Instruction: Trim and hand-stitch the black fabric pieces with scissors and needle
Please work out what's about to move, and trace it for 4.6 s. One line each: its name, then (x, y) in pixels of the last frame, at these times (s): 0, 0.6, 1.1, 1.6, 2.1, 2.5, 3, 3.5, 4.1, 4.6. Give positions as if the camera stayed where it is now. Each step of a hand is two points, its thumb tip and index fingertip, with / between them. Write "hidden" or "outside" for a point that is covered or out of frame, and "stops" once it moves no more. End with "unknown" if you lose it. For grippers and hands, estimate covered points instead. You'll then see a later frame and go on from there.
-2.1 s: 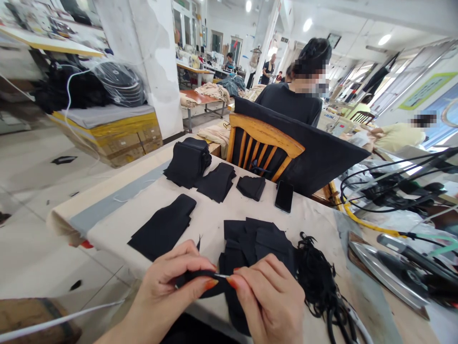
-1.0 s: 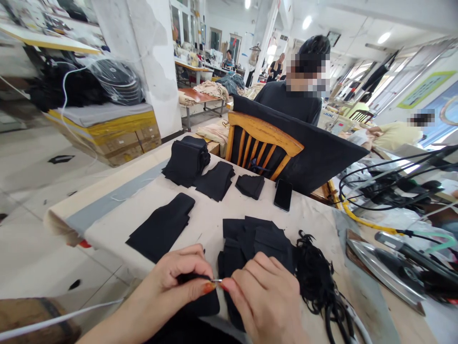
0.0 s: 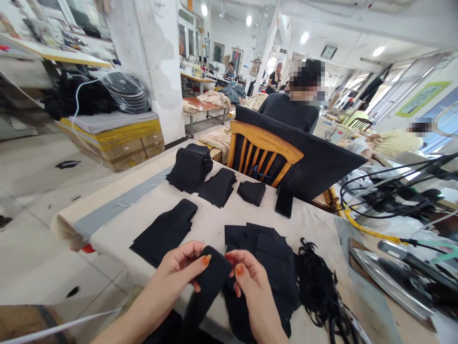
black fabric piece: (208, 283) (213, 281) (212, 282) (202, 297) (202, 304) (206, 303) (208, 309) (204, 299) (204, 300) (203, 295)
thin metal needle tool: (234, 266) (247, 252) (246, 249) (244, 254) (241, 260) (238, 266) (240, 262) (242, 259) (239, 262) (242, 253)
left hand: (214, 257)/(214, 262) (207, 240)/(215, 263) (213, 253)/(219, 250) (209, 267)/(217, 268) (210, 275)/(214, 276) (211, 278)/(210, 276) (217, 276)/(213, 292) (212, 266)/(213, 279) (212, 265)/(212, 282) (209, 262)/(213, 261)
right hand: (229, 263)/(224, 266) (227, 256)/(226, 265) (226, 254)/(226, 262) (220, 273)/(214, 287) (217, 277)/(214, 283) (218, 270)/(213, 283) (225, 263)/(219, 284) (216, 263)/(215, 268) (219, 261)/(214, 273) (218, 258)/(216, 266)

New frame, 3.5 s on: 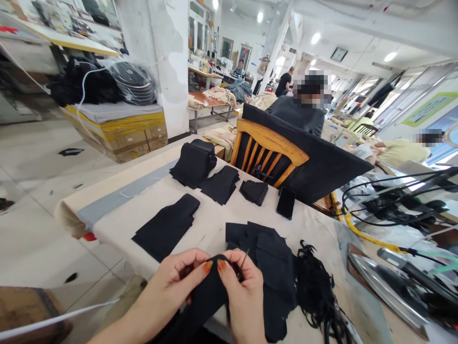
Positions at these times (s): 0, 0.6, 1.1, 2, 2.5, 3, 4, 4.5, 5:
black fabric piece: (207, 294) (207, 295) (206, 290) (216, 282) (215, 288) (206, 295) (208, 297) (208, 288) (208, 280)
thin metal needle tool: (245, 257) (242, 260) (245, 252) (256, 255) (240, 252) (235, 259) (238, 266) (244, 266) (249, 265)
left hand: (215, 262)/(215, 275) (215, 262)/(214, 278) (213, 258)/(216, 258) (207, 253)/(208, 250) (213, 255)/(218, 256) (210, 253)/(212, 258) (212, 265)/(214, 262) unknown
right hand: (220, 260)/(218, 265) (222, 258)/(217, 269) (221, 255)/(219, 263) (228, 253)/(226, 262) (224, 253)/(219, 274) (216, 263)/(215, 271) (216, 268)/(215, 276) unknown

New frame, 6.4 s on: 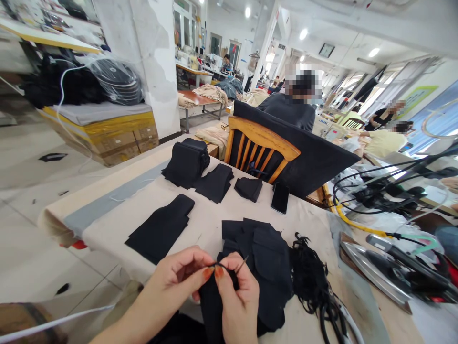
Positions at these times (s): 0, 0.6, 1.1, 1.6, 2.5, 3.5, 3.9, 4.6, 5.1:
black fabric piece: (210, 302) (207, 295) (191, 302) (190, 310) (185, 316) (194, 305) (193, 304) (186, 309) (190, 311)
thin metal needle tool: (243, 264) (239, 258) (221, 275) (214, 280) (212, 285) (211, 272) (211, 273) (209, 274) (209, 279)
left hand: (215, 269)/(216, 271) (210, 260)/(209, 265) (203, 274)/(210, 278) (202, 278)/(209, 280) (205, 280)/(205, 296) (206, 268)/(208, 270) (204, 270)/(206, 277) (202, 277)/(205, 284) (204, 277)/(203, 295)
right hand: (221, 267)/(219, 275) (218, 264)/(221, 278) (234, 276)/(222, 279) (228, 280)/(223, 289) (222, 279)/(230, 303) (214, 277)/(213, 294) (226, 276)/(215, 283) (222, 273)/(219, 285) (213, 277)/(203, 318)

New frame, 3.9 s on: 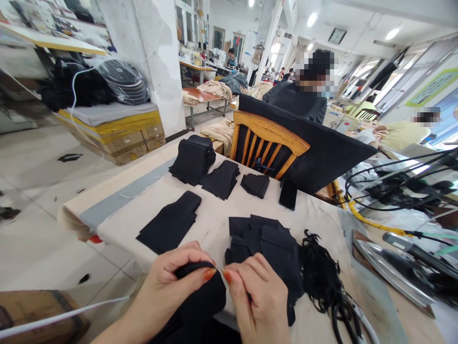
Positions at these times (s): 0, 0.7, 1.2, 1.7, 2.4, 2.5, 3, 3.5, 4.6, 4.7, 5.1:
black fabric piece: (203, 301) (195, 305) (200, 308) (205, 298) (207, 265) (206, 266) (197, 261) (174, 253) (158, 266) (158, 263) (162, 227)
thin metal needle tool: (220, 270) (218, 272) (218, 276) (218, 276) (245, 243) (242, 243) (229, 235) hidden (200, 235) (197, 233) (185, 202)
left hand: (212, 267)/(215, 273) (211, 273)/(214, 281) (213, 274)/(212, 292) (209, 271)/(215, 284) (207, 244)/(201, 257) (206, 243)/(203, 252) (194, 258)/(192, 261) (166, 251)/(172, 244) (142, 254)/(145, 260) (143, 251)/(144, 258) (155, 214)/(159, 213)
right hand: (235, 273)/(224, 280) (230, 270)/(228, 283) (221, 274)/(212, 314) (223, 271)/(217, 312) (223, 247)/(227, 255) (222, 246)/(226, 254) (208, 237)/(216, 247) (182, 243)/(198, 255) (176, 247)/(183, 254) (174, 244)/(182, 252) (180, 205)/(186, 214)

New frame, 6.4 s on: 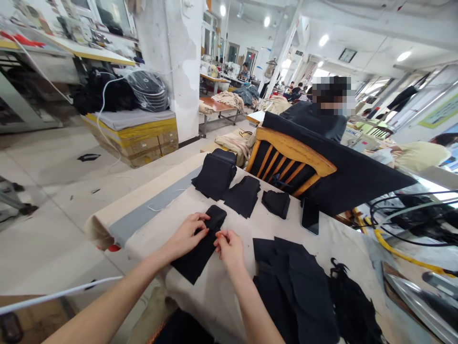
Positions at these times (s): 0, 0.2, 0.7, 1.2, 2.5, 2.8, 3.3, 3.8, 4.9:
left hand: (210, 228)/(205, 237) (210, 224)/(210, 226) (209, 222)/(211, 219) (211, 223)/(212, 218) (208, 228)/(216, 224) (207, 228)/(216, 224) (204, 231)/(218, 221) (203, 231)/(219, 221) (218, 245)/(222, 219)
right hand: (216, 231)/(215, 236) (215, 239)/(213, 235) (211, 234)/(208, 227) (218, 234)/(215, 235) (224, 240)/(221, 239) (219, 236)/(218, 231) (224, 234)/(220, 234) (225, 233)/(221, 233) (218, 230)/(215, 232)

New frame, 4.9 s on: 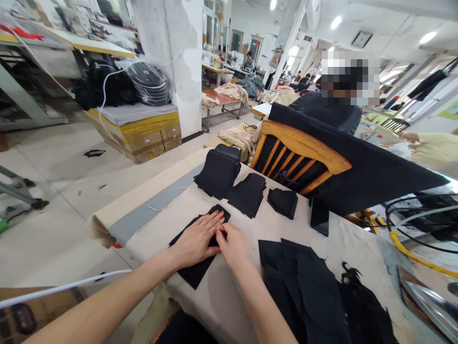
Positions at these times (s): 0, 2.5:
black fabric piece: (201, 256) (224, 252)
left hand: (222, 248)/(225, 220) (285, 290)/(287, 295)
right hand: (221, 232)/(218, 234) outside/(350, 333)

